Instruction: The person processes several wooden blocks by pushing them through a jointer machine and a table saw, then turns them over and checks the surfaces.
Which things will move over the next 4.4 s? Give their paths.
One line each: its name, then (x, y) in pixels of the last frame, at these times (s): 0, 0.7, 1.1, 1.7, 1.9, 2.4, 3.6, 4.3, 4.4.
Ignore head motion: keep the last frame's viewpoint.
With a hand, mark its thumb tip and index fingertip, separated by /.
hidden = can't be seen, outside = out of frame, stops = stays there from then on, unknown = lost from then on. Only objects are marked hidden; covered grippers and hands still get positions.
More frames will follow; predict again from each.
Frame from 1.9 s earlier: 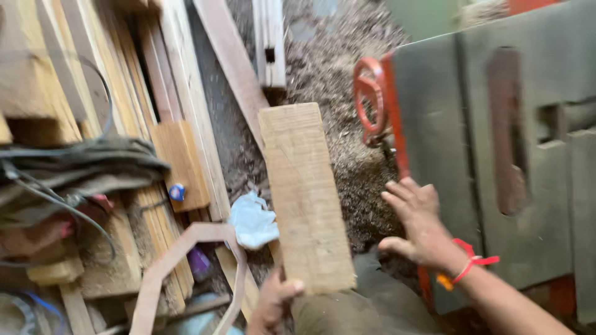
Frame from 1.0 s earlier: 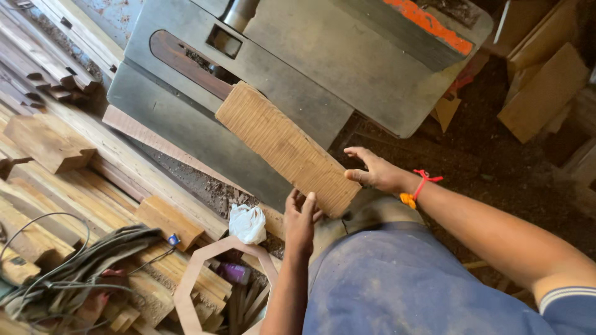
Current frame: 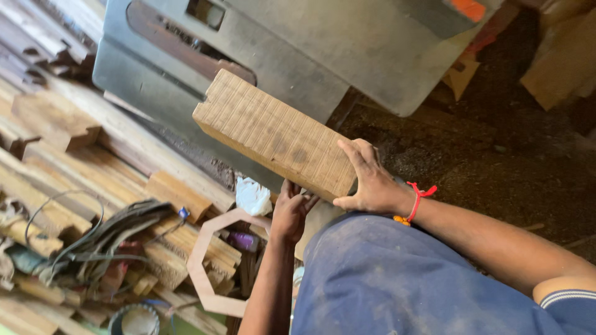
thick rectangular wooden block: (276, 137) (373, 44) outside outside outside outside outside outside outside
left hand: (306, 199)/(298, 166) (397, 82)/(396, 80) (388, 33)/(368, 44) (369, 13)/(333, 20) outside outside (133, 73)/(122, 87) (146, 71)/(147, 88) (146, 71)/(146, 87)
right hand: (338, 205)/(341, 139) (415, 103)/(435, 55) (395, 54)/(406, 9) (368, 12)/outside outside outside outside outside outside

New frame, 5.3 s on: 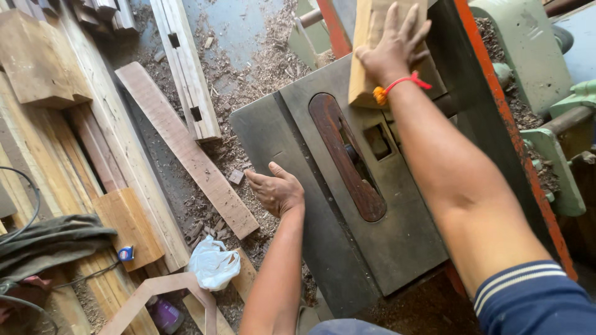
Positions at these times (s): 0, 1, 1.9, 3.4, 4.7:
thick rectangular wooden block: (388, 33) (414, 300) outside (564, 272) (508, 135)
left hand: (270, 161)/(242, 171) outside/(381, 332) outside (564, 284)/(561, 249) (500, 146)/(496, 107)
right hand: (358, 52)/(397, 3) outside/(417, 313) outside (544, 302)/(580, 279) (479, 177)/(518, 143)

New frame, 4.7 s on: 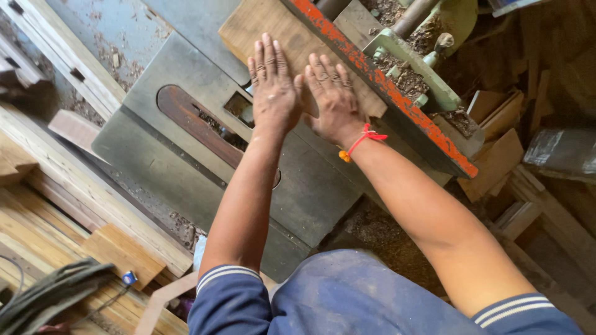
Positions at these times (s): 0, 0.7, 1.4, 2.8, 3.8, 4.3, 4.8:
thick rectangular wooden block: (300, 61) (276, 59) (286, 34) (250, 163) (391, 264) (419, 252) (418, 249)
left hand: (300, 74)/(274, 41) (197, 186)/(168, 191) (203, 194)/(189, 208) (200, 186)/(185, 196) (396, 322)/(368, 302) (417, 315)/(392, 299) (424, 319)/(399, 293)
right hand: (302, 111)/(310, 65) (274, 101)/(280, 52) (267, 53)/(268, 2) (264, 204)/(269, 152) (440, 307)/(409, 279) (459, 295)/(425, 276) (446, 298)/(425, 273)

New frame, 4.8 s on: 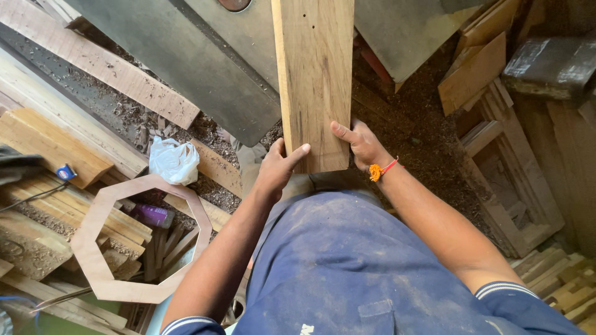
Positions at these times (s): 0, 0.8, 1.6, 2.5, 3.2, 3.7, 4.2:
thick rectangular wooden block: (315, 74) (363, 72) (381, 73) (386, 80) (409, 104) (440, 114) (405, 54)
left hand: (309, 146)/(296, 138) (341, 185)/(341, 139) (353, 166)/(332, 104) (369, 172)/(324, 115) (354, 157)/(379, 122) (420, 147)/(470, 107) (380, 30)/(373, 44)
right hand: (335, 125)/(326, 119) (372, 113)/(340, 113) (384, 109)/(355, 107) (408, 128)/(374, 121) (435, 148)/(380, 140) (511, 170)/(446, 138) (402, 133)/(449, 67)

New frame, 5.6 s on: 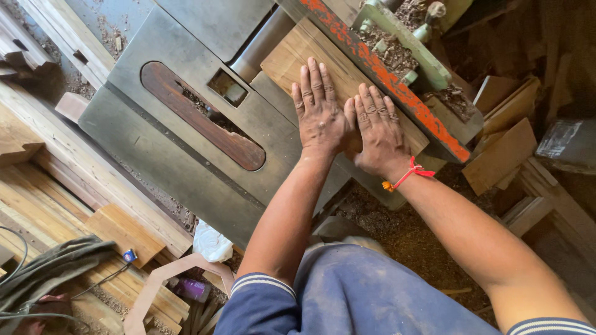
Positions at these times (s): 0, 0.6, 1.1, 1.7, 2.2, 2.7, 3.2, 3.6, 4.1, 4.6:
thick rectangular wooden block: (343, 104) (303, 57) (298, 43) (266, 20) (212, 1) outside (173, 129) (280, 233) (339, 263) (435, 208)
left hand: (352, 99)/(318, 65) (311, 50)/(277, 15) (300, 42)/(268, 6) (172, 150)/(144, 157) (173, 179)/(168, 187) (173, 167)/(168, 175) (169, 170)/(164, 173) (210, 217)/(165, 213) (318, 271)/(299, 263) (429, 225)/(415, 203)
right hand: (356, 144)/(360, 94) (312, 106)/(316, 47) (300, 94)/(307, 37) (263, 71)/(273, 9) (210, 34)/outside (175, 6)/outside (191, 165)/(193, 116) (315, 269)/(290, 237) (394, 284)/(353, 245) (439, 295)/(476, 241)

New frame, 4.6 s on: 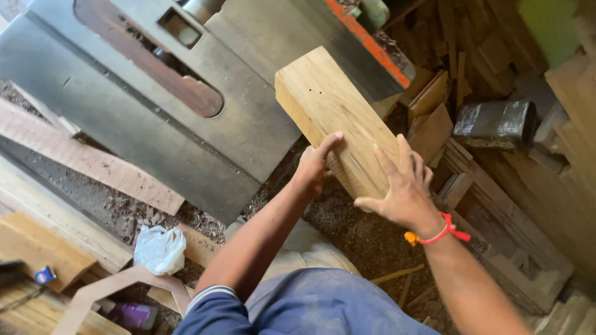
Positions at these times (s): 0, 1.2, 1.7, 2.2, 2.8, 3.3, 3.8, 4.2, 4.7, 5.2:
thick rectangular wooden block: (346, 126) (289, 38) (220, 8) outside outside outside outside outside outside (115, 90)
left hand: (340, 133)/(335, 135) (311, 35)/(267, 8) (242, 3)/outside outside outside (100, 25)/(63, 19) (80, 128)/(75, 144) (70, 125)/(70, 141) (57, 110)/(59, 126) (74, 127)/(63, 136)
right hand: (360, 205)/(380, 146) (308, 87)/(322, 43) (249, 61)/(250, 14) (204, 39)/outside (178, 19)/outside (172, 25)/outside outside outside outside (161, 148)/(163, 84)

